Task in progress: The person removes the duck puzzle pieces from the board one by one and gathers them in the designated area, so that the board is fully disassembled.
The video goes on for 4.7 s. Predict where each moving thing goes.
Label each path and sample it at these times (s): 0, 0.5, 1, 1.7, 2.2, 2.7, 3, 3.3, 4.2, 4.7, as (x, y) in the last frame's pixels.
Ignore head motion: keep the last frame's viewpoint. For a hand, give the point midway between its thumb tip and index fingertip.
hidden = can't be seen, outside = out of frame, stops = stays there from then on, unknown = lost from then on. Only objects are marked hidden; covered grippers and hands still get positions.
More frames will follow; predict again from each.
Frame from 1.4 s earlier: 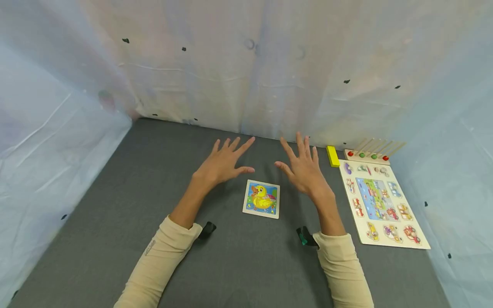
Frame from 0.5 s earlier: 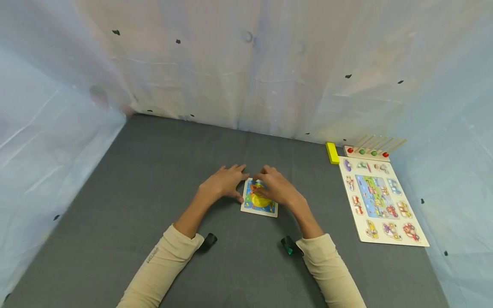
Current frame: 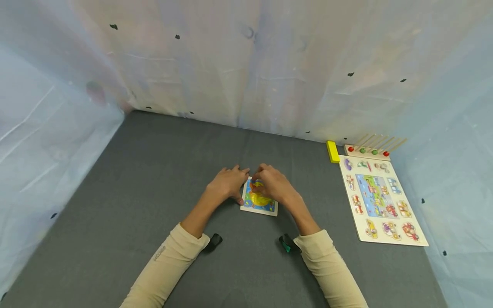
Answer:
blue corner puzzle piece with orange beak: (253, 182) (253, 182) (252, 183) (252, 182) (253, 180) (278, 165) (295, 165) (300, 176) (298, 182) (298, 184)
right hand: (248, 188) (247, 190) (247, 188) (247, 186) (251, 179) (277, 163) (294, 164) (298, 174) (296, 183) (284, 177)

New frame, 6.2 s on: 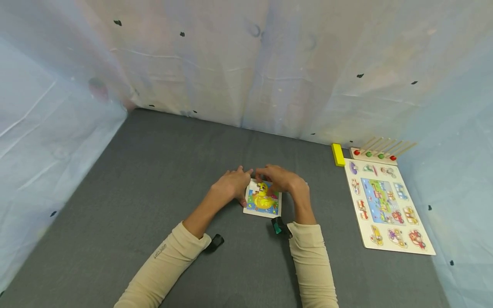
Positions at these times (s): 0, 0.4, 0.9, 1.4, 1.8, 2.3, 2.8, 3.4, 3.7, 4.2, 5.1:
puzzle piece with yellow duck head: (263, 186) (265, 185) (275, 178) (298, 173) (314, 178) (313, 183) (316, 188) (316, 188) (320, 190) stops
right hand: (260, 190) (260, 188) (270, 177) (296, 170) (313, 174) (312, 181) (313, 188) (312, 187) (310, 179) (289, 173) (272, 193)

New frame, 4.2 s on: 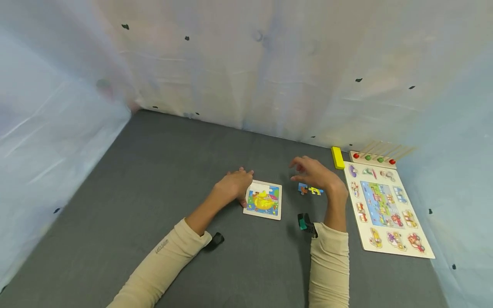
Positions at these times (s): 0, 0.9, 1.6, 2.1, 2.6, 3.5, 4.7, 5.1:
blue and green corner puzzle piece: (274, 192) (274, 191) (274, 190) (274, 190) (275, 190) (274, 187) (331, 186) (331, 187)
right hand: (289, 174) (272, 194) (269, 193) (270, 194) (269, 193) (268, 190) (326, 186) (327, 189)

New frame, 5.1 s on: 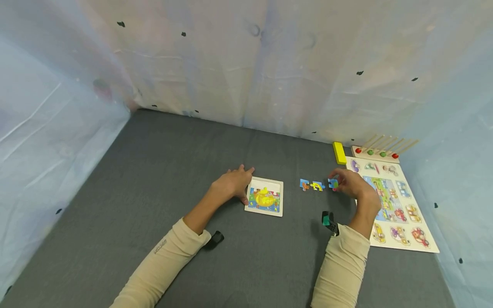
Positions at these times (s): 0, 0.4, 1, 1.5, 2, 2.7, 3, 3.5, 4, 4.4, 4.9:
right hand: (329, 185) (329, 186) (327, 188) (327, 187) (318, 176) (268, 180) (254, 191) (254, 199) (254, 196) (253, 200) (253, 195)

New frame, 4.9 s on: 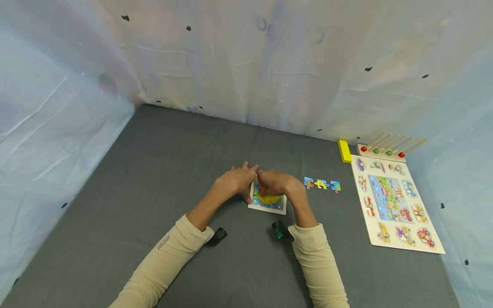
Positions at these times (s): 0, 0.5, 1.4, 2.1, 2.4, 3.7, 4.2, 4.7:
blue edge puzzle piece with yellow duck breast: (260, 188) (276, 187) (311, 196) stops
right hand: (257, 192) (267, 187) (312, 195) (312, 200) (311, 199) (266, 193) stops

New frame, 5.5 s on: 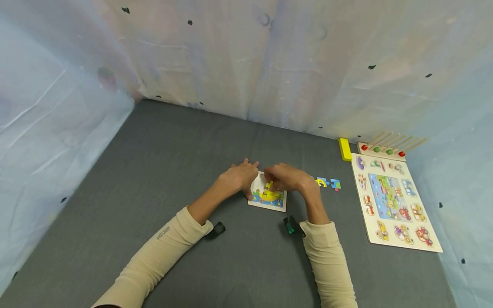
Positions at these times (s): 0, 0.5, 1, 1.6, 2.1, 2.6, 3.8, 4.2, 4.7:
yellow cross-shaped duck body puzzle piece: (269, 188) (276, 186) (328, 197) (324, 196) (322, 198) (322, 198) hidden (326, 198) hidden
right hand: (266, 189) (274, 182) (322, 191) (322, 194) (319, 196) (319, 197) (281, 191) stops

